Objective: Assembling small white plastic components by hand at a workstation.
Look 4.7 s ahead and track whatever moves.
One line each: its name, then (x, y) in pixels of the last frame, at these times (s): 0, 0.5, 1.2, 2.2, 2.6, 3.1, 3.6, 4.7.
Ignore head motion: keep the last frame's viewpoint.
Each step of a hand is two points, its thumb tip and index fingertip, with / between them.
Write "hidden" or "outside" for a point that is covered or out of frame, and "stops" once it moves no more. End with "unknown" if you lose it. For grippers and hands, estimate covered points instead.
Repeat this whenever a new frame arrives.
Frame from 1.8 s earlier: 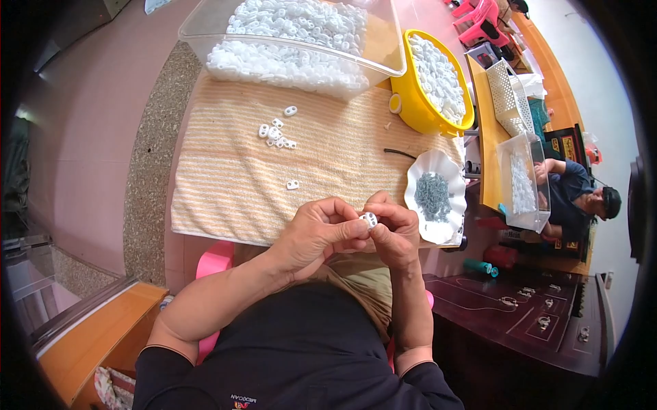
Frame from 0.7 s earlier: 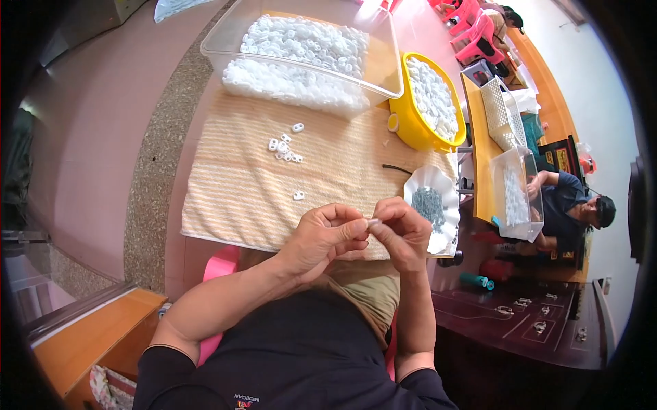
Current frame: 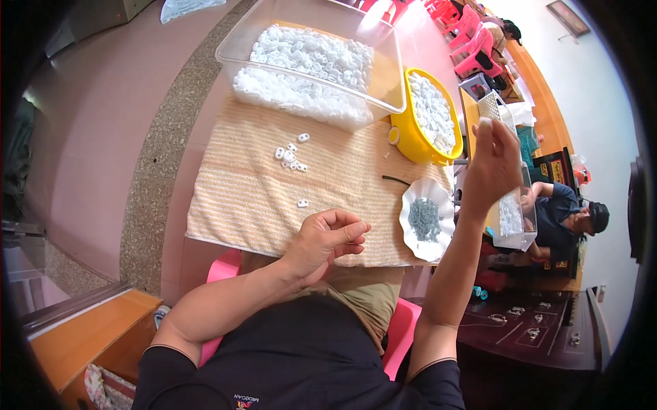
white plastic cord lock insert: (302, 167) (302, 167) (301, 168) (353, 208) (353, 215) (353, 221) (357, 224) (359, 227)
left hand: (360, 225)/(362, 223) (369, 239)/(368, 237) (369, 237)/(367, 238) (352, 215)/(349, 214) (350, 218)/(349, 218) (346, 217)/(346, 217) (349, 223)/(350, 217) (351, 225)/(352, 221)
right hand: (481, 125)/(487, 121) (359, 175)/(358, 167) (311, 173)/(313, 169) (356, 211)/(354, 204) (355, 224)/(353, 210) (373, 235)/(377, 225) (419, 252)/(426, 242) (413, 257)/(420, 248)

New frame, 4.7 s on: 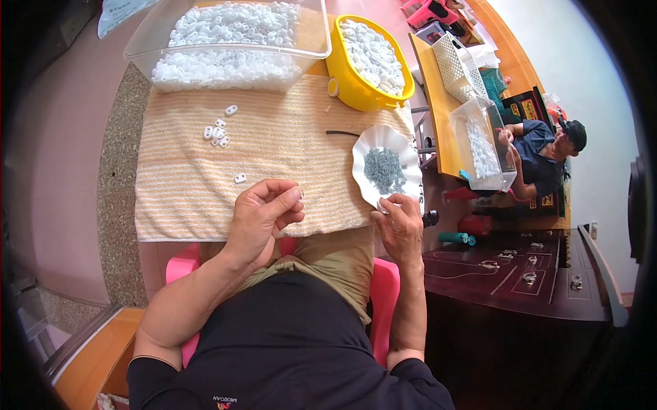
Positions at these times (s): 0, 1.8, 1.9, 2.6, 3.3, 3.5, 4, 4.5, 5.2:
white plastic cord lock insert: (301, 193) (304, 198) (303, 198) (308, 196) (308, 197) stops
left hand: (293, 192)/(294, 187) (296, 194)/(297, 191) (296, 194)/(298, 191) (301, 197)/(304, 191) (302, 200)/(306, 192) (302, 201)/(307, 192) (303, 200)/(307, 194) (303, 202)/(308, 196) (307, 202)/(310, 199)
right hand: (378, 214)/(384, 202) (368, 202)/(369, 198) (368, 202)/(369, 198) (326, 201)/(324, 193) (319, 200)/(314, 195) stops

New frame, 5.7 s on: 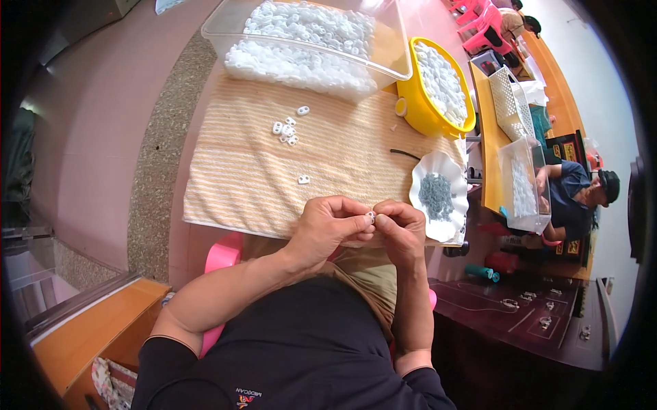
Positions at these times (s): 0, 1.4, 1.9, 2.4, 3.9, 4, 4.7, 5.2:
white plastic cord lock insert: (371, 216) (369, 202) (367, 202) (367, 204) (357, 199) stops
white oval cord lock shell: (303, 110) (304, 115) (336, 143) (337, 143) (370, 189) (370, 193) stops
tiny metal spring: (375, 215) (376, 199) (374, 200) (373, 201) (362, 197) stops
left hand: (368, 217)/(370, 213) (363, 205)/(366, 197) (361, 205)/(364, 200) (361, 205)/(364, 200) (352, 200)/(354, 194) stops
right hand: (377, 219)/(378, 214) (313, 115)/(315, 111) (346, 149)/(345, 141) (353, 149)/(350, 139) (370, 199)/(367, 180) (370, 203)/(367, 183) stops

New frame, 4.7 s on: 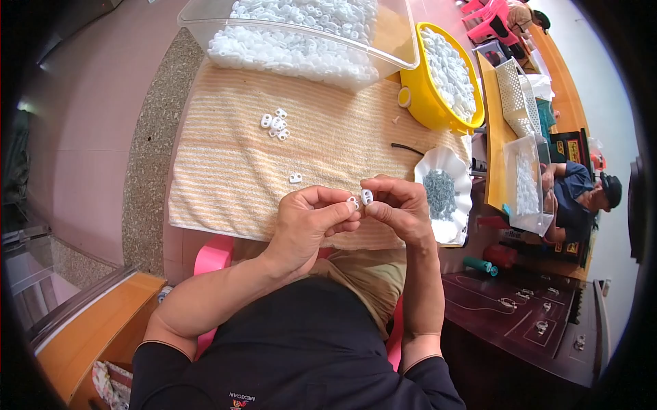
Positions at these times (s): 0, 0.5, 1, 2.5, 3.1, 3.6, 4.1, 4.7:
white plastic cord lock insert: (353, 203) (353, 203) (353, 205) (355, 200) (359, 205) (367, 209) (368, 220) (389, 196)
white oval cord lock shell: (366, 197) (367, 198) (366, 199) hidden (366, 204) (372, 209) (371, 220) (393, 194)
left hand: (349, 203)/(351, 198) (348, 205)/(349, 198) (349, 206)/(350, 199) (350, 204)/(351, 197) (354, 207)/(355, 203) (361, 213)/(358, 210) (364, 222)/(359, 223) (363, 208)/(364, 209)

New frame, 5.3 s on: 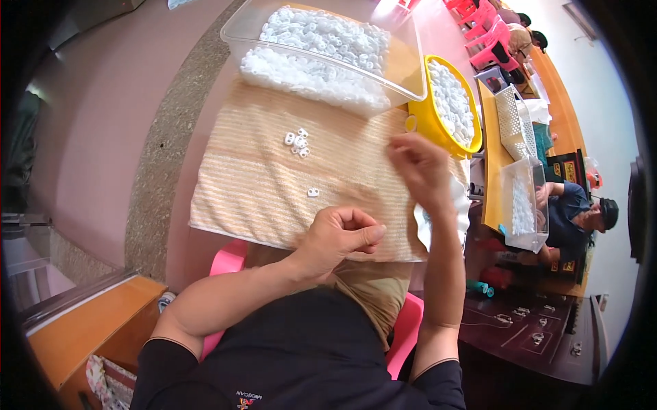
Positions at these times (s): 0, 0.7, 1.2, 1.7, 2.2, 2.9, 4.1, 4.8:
white plastic cord lock insert: (303, 132) (305, 138) (358, 186) (373, 215) (377, 221) stops
left hand: (378, 229)/(377, 228) (378, 221)/(375, 227) (356, 194)/(355, 200) (364, 212)/(365, 210) (369, 220)/(371, 214) (370, 223)/(368, 218) stops
right hand: (393, 150)/(393, 141) (320, 145)/(315, 134) (363, 187)/(360, 183) (373, 221)/(368, 206) (428, 240)/(431, 232) (430, 249)/(436, 242) (426, 252)/(431, 249) (428, 253)/(431, 253)

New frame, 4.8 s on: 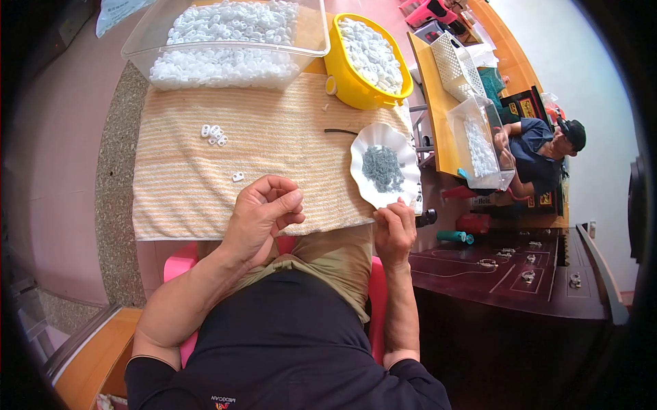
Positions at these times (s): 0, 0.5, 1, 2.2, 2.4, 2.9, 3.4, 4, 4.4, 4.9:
white plastic cord lock insert: (301, 191) (321, 211) (318, 208) (307, 198) (306, 194) (308, 198) stops
tiny metal spring: hidden (339, 206) (323, 206) (327, 173) (325, 175) (314, 197) stops
left hand: (297, 192)/(295, 188) (314, 211)/(319, 205) (316, 211)/(319, 209) (307, 199)/(308, 201) (305, 196)/(306, 199) (305, 198)/(311, 198) (303, 200)/(308, 192) (305, 202)/(309, 195) stops
right hand: (380, 211)/(382, 211) (351, 212)/(351, 208) (325, 211)/(327, 207) (331, 178)/(330, 174) (329, 180)/(327, 172) (317, 200)/(314, 195) (319, 200)/(317, 197) (320, 201)/(317, 201) stops

